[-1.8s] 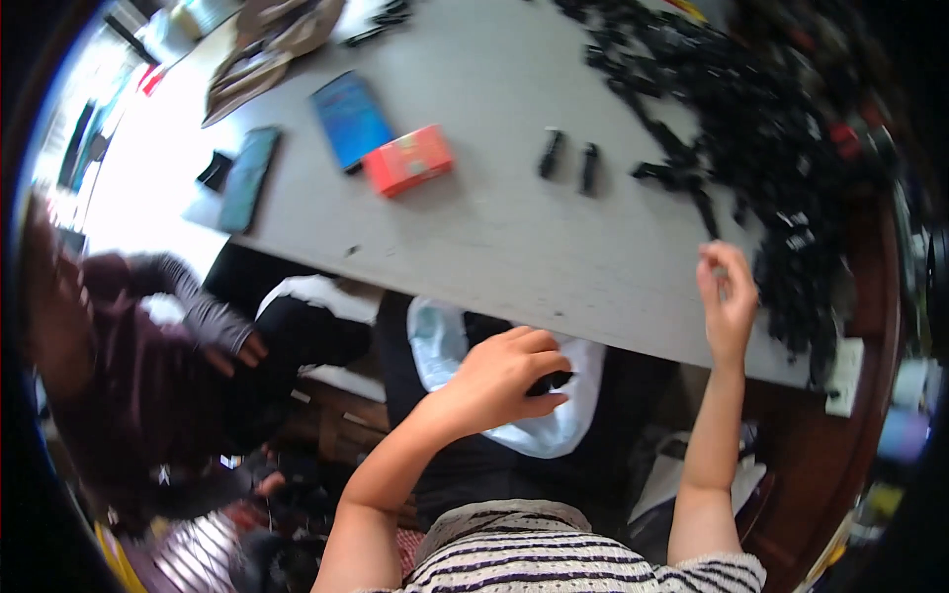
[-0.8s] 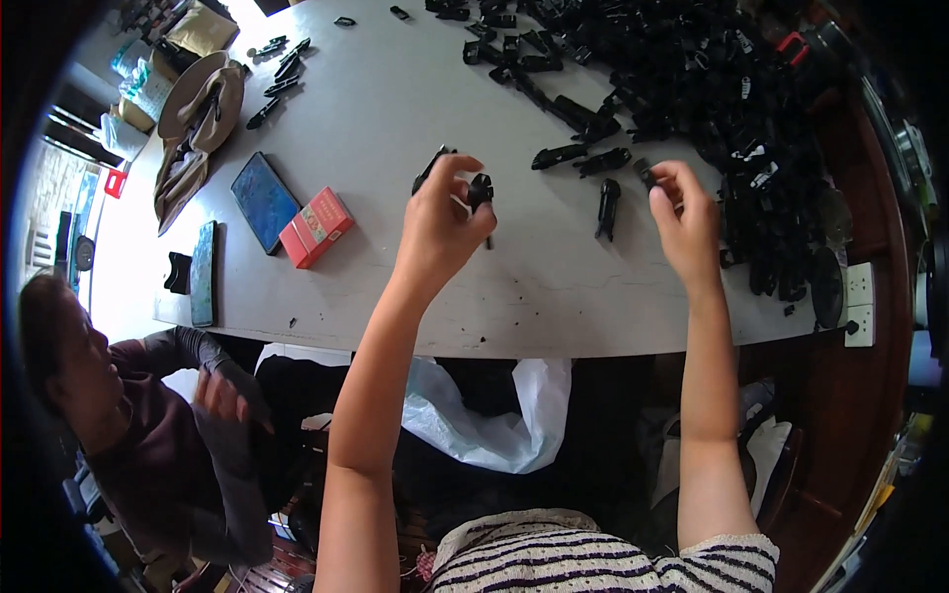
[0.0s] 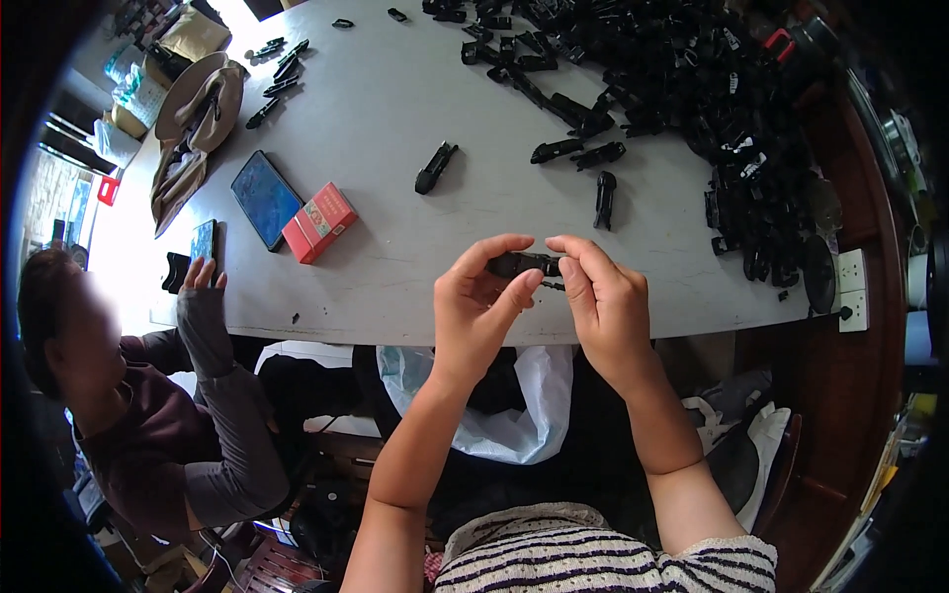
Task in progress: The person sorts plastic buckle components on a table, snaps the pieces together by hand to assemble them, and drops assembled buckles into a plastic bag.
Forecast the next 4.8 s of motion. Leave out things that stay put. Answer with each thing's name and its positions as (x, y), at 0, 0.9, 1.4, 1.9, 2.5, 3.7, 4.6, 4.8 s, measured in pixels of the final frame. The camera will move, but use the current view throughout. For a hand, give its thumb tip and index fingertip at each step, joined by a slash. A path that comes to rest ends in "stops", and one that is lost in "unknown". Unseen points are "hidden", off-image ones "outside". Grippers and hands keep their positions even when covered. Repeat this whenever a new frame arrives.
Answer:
narrow black buckle lever: (515, 265) (432, 270) hidden hidden hidden hidden hidden hidden
narrow black buckle lever: (434, 168) (434, 168) (434, 168) (440, 279) (431, 325) (452, 369) (472, 364) (475, 359)
left hand: (531, 269)/(527, 244) (455, 259)/(454, 247) (435, 208)/(413, 181) (429, 303)/(412, 282) (432, 339)/(419, 318) (464, 382)/(452, 346) (465, 393)/(461, 360) (468, 392)/(466, 355)
right hand: (560, 260)/(557, 245) (480, 60)/(495, 31) (448, 85)/(454, 61) (460, 240)/(442, 197) (537, 148)/(521, 141) (489, 375)/(499, 363) (493, 381)/(514, 359) (503, 378)/(518, 357)

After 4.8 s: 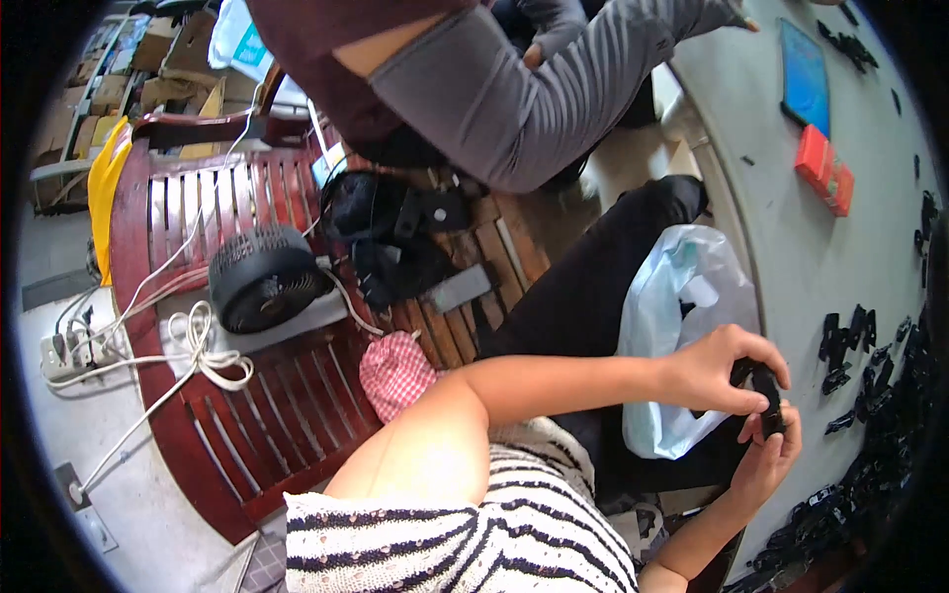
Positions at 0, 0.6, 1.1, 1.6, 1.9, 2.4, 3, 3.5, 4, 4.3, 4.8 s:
narrow black buckle lever: (762, 390) (743, 381) (736, 380) (729, 368) (748, 341) hidden hidden hidden hidden hidden hidden
black buckle frame: (822, 330) (822, 330) (822, 330) (813, 349) (812, 404) (797, 401) (792, 408) (795, 400) (792, 405) (802, 416) (816, 399)
left hand: (755, 410)/(773, 387) (740, 395)/(763, 369) (734, 379)/(752, 360) (747, 358)/(744, 351) (759, 366)/(757, 356) (652, 313)/(643, 310) (598, 281)/(595, 290) (859, 328)/(869, 323) (855, 340)/(853, 341) (874, 333)/(887, 334) (796, 394)/(828, 380)
right hand: (777, 437)/(763, 420) (743, 424)/(733, 417) (796, 372)/(802, 365) (793, 352)/(803, 338) (805, 405)/(824, 395) (787, 407)/(807, 397) (780, 409)/(799, 402) (780, 399)/(800, 396) (781, 403)/(797, 396) (790, 413)/(805, 404) (787, 408)/(823, 399)

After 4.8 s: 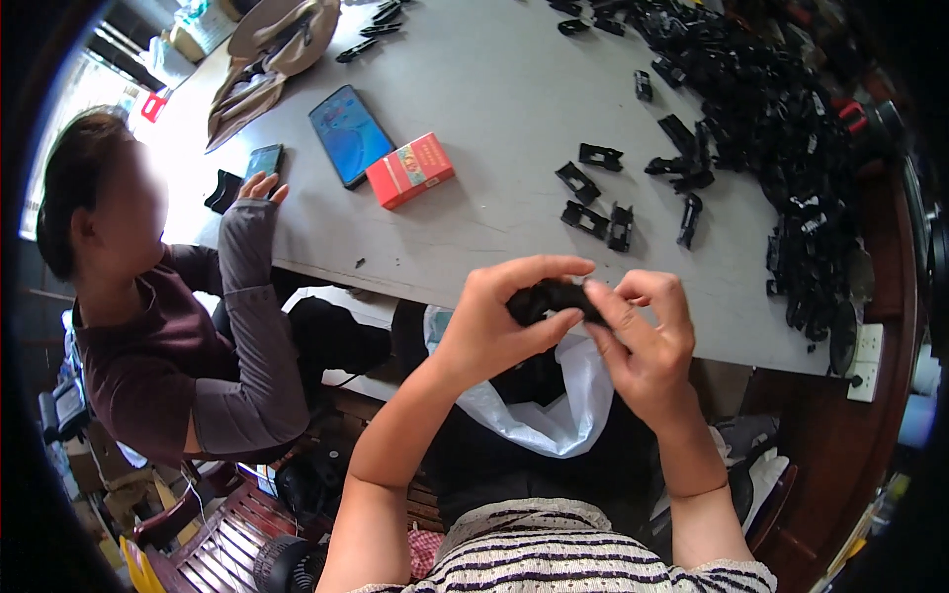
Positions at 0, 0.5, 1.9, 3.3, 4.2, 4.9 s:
narrow black buckle lever: (690, 219) (690, 219) (544, 309) (556, 282) (516, 308) (527, 185)
black buckle frame: (581, 301) (539, 383) hidden hidden hidden hidden
black buckle frame: (620, 227) (620, 227) (603, 302) hidden hidden hidden
black buckle frame: (584, 219) (584, 219) (584, 219) (584, 219) (551, 305) hidden
left hand: (570, 316)/(583, 266) (540, 394)/(549, 364) (552, 326)/(551, 282) (537, 295)/(530, 275) (527, 318)/(522, 276) (535, 121)/(549, 132)
right hand: (589, 326)/(595, 285) (646, 299)/(657, 297) (597, 326)/(614, 287) (569, 304)/(562, 262) (560, 307)/(579, 312) (587, 147)/(606, 125)

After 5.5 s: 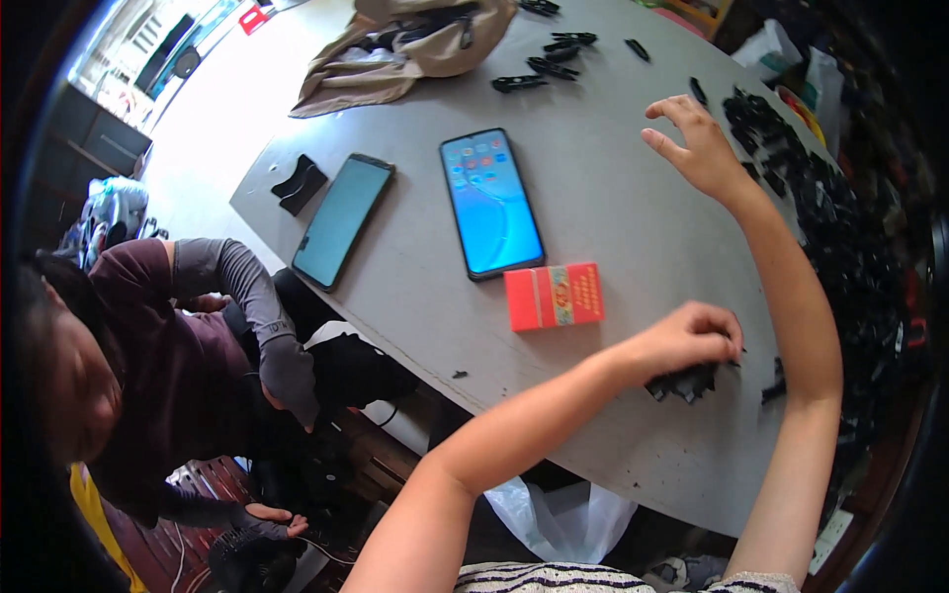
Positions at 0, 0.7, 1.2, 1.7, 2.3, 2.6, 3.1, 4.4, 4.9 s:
narrow black buckle lever: (682, 381) hidden hidden (630, 505) hidden hidden hidden hidden hidden
black buckle frame: hidden hidden hidden hidden (690, 467) (699, 478) (661, 524) hidden hidden
black buckle frame: (728, 348) (728, 348) (728, 348) (728, 348) (728, 348) (728, 348) (728, 348) (697, 513) (674, 486)
narrow black buckle lever: hidden hidden hidden hidden (673, 440) (644, 455) (625, 515) hidden hidden
narrow black buckle lever: hidden hidden hidden hidden (694, 424) (694, 424) (694, 424) (676, 497) (654, 485)
left hand: (731, 354)/(734, 357) (762, 364)/(764, 308) (763, 400)/(771, 365) (676, 514)/(673, 509) (639, 464)/(662, 450) (625, 465)/(635, 449) (630, 529)/(629, 516) (674, 498)/(674, 468) (660, 489)/(665, 467)
right hand: (648, 134)/(654, 116) (514, 66)/(545, 21) (551, 98)/(553, 67) (660, 348)/(650, 298) (692, 480)/(712, 464) (685, 491)/(700, 480) (648, 543)/(681, 527) (681, 515)/(705, 503) (672, 500)/(675, 490)

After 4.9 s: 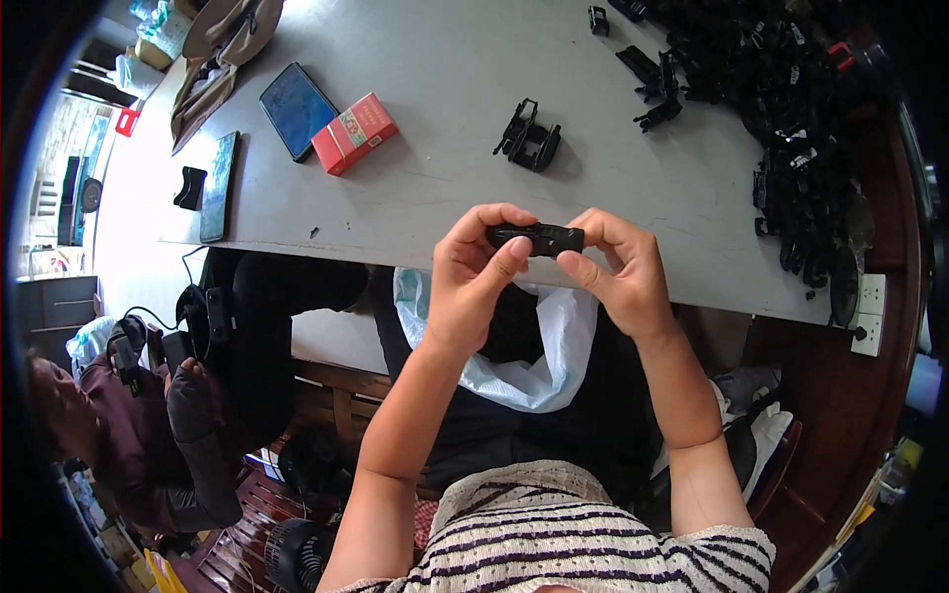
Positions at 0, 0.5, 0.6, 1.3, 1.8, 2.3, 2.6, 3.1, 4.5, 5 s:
narrow black buckle lever: (516, 127) (516, 121) (510, 121) (507, 236) (493, 246) (495, 263) (488, 275) (499, 334) hidden hidden
black buckle frame: (540, 145) (606, 184) (625, 182) (622, 114) (566, 188) (560, 227) (540, 253) (533, 335) hidden hidden
bunch of black buckle parts: hidden hidden hidden hidden hidden hidden hidden hidden outside (544, 117)
left hand: (528, 242)/(524, 218) (521, 129)/(499, 112) (516, 135)/(497, 123) (511, 249)/(501, 219) (502, 265)/(484, 232) (513, 279)/(486, 246) (514, 288)/(493, 255) (511, 342)/(507, 319) (615, 184)/(609, 180) (523, 218)/(537, 189)
right hand: (564, 256)/(569, 248) (603, 209)/(607, 188) (617, 202)/(623, 186) (614, 125)/(639, 114) (561, 193)/(562, 155) (556, 230)/(564, 187) (555, 252)/(556, 231) (535, 349)/(556, 341) outside (497, 122)/(501, 80)

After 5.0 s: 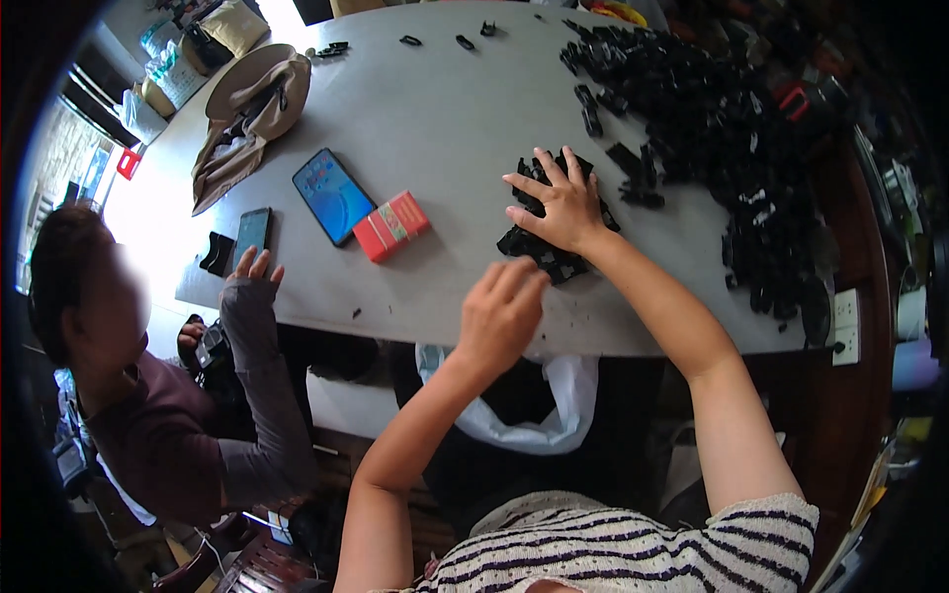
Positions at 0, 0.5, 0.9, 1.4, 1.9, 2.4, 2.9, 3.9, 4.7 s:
narrow black buckle lever: hidden (531, 276) (526, 306) (543, 359) hidden hidden hidden hidden hidden
black buckle frame: hidden (570, 301) (570, 330) (572, 365) hidden hidden hidden hidden hidden
black buckle frame: hidden (561, 296) (561, 296) (561, 296) (564, 305) (585, 308) (594, 288) (511, 392) hidden
left hand: (538, 299)/(550, 276) (519, 298)/(522, 281) (513, 316)/(516, 300) (545, 366)/(541, 333) (535, 255)/(528, 240) (533, 236)/(527, 223) (550, 268)/(549, 285) (510, 380)/(502, 388) (575, 253)/(569, 242)
right hand: (509, 216)/(511, 178) (585, 313)/(579, 302) (575, 335)/(568, 316) (566, 379)/(570, 374) (566, 320)/(566, 301) (581, 318)/(590, 297) (593, 304)/(606, 273) (557, 273)/(546, 263) (612, 314)/(627, 288)

